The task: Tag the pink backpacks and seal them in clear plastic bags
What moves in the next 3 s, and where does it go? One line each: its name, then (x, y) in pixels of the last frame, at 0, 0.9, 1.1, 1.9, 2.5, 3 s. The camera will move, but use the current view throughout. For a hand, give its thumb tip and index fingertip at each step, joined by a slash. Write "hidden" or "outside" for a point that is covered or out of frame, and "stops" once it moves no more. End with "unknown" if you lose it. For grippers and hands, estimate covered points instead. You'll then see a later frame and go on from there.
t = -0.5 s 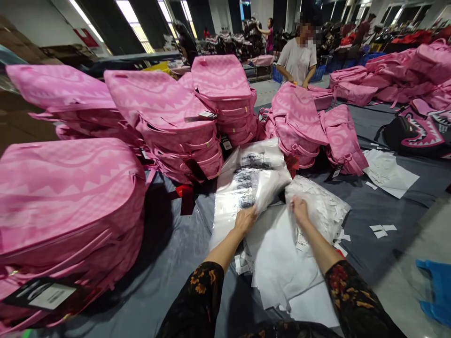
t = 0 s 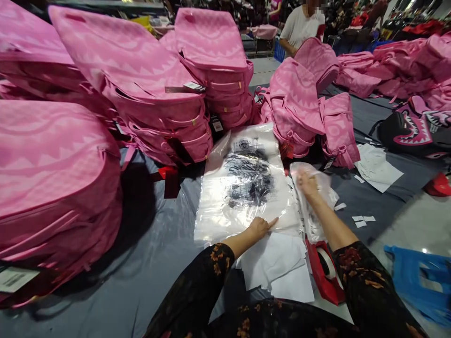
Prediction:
stack of clear plastic bags with black print: (245, 183) (245, 174) stops
pink patterned backpack: (53, 169) (53, 169) (53, 169) outside (172, 290) (182, 277)
left hand: (263, 230)/(275, 217) outside/(171, 327) outside/(157, 330) outside outside outside

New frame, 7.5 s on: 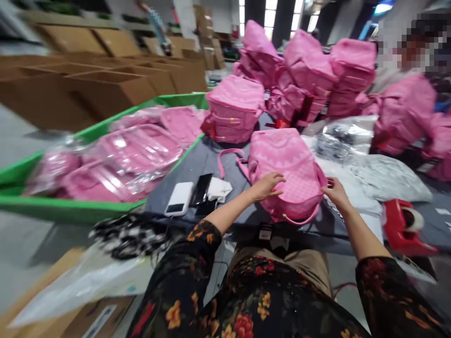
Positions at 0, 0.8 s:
right hand: (318, 187)/(321, 179) (324, 200)/(319, 204)

